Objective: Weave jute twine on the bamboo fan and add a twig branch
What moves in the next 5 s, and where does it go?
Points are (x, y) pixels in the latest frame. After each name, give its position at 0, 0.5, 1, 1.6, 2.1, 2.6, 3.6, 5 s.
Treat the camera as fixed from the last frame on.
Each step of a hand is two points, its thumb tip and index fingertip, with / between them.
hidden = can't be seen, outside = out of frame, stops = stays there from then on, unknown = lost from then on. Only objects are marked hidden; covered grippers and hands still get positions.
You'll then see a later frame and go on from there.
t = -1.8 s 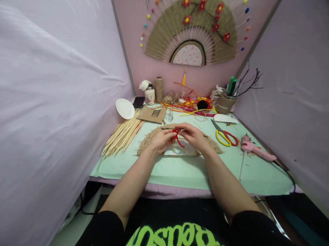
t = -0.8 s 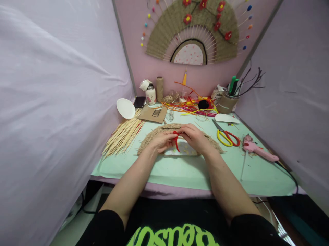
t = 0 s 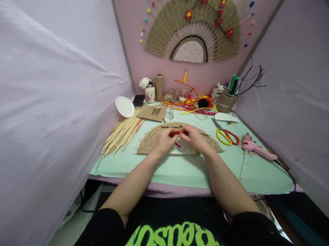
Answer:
red pipe cleaner flower: (177, 135) (177, 132) (177, 134) (175, 130) (177, 130) (178, 130) (174, 131) (175, 129)
left hand: (178, 135)/(180, 133) (178, 132)/(176, 131) (180, 133)/(177, 132) (176, 129)/(175, 129) (179, 133)/(178, 129) (178, 131)/(177, 131) (173, 129)/(174, 129) (174, 128)/(173, 128)
right hand: (180, 134)/(181, 136) (183, 128)/(181, 129) (180, 132)/(180, 132) (181, 126)/(179, 129) (178, 130)/(178, 130) (179, 130)/(179, 132) (178, 134)/(179, 136) (177, 129)/(174, 126)

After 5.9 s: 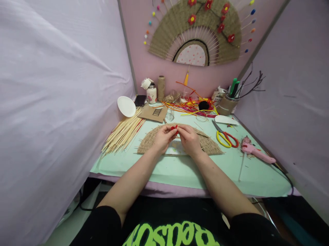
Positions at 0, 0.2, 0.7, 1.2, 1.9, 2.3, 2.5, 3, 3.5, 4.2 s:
red pipe cleaner flower: (174, 128) (174, 128) (175, 128) (175, 130) (179, 135) (177, 131) (176, 131) (178, 134) (175, 131) (177, 134)
left hand: (178, 129)/(173, 130) (178, 130)/(175, 130) (178, 130)/(176, 128) (178, 132)/(177, 132) (178, 136)/(181, 135) (179, 133)/(178, 131) (179, 134)/(178, 132) (177, 136)/(181, 134) (177, 133)/(178, 132) (180, 134)/(178, 133)
right hand: (179, 131)/(172, 128) (180, 131)/(174, 130) (180, 130)/(177, 126) (179, 130)/(178, 132) (180, 132)/(182, 137) (180, 132)/(178, 130) (180, 133)/(179, 133) (180, 133)/(181, 136) (180, 130)/(179, 133) (180, 131)/(179, 132)

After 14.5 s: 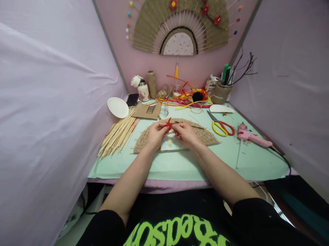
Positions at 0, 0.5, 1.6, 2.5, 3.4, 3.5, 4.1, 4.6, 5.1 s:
right hand: (171, 124)/(175, 129) (171, 125)/(175, 130) (172, 126)/(175, 131) (169, 129)/(170, 131) (171, 130)/(168, 130) (172, 128)/(170, 127) (170, 129)/(171, 131) stops

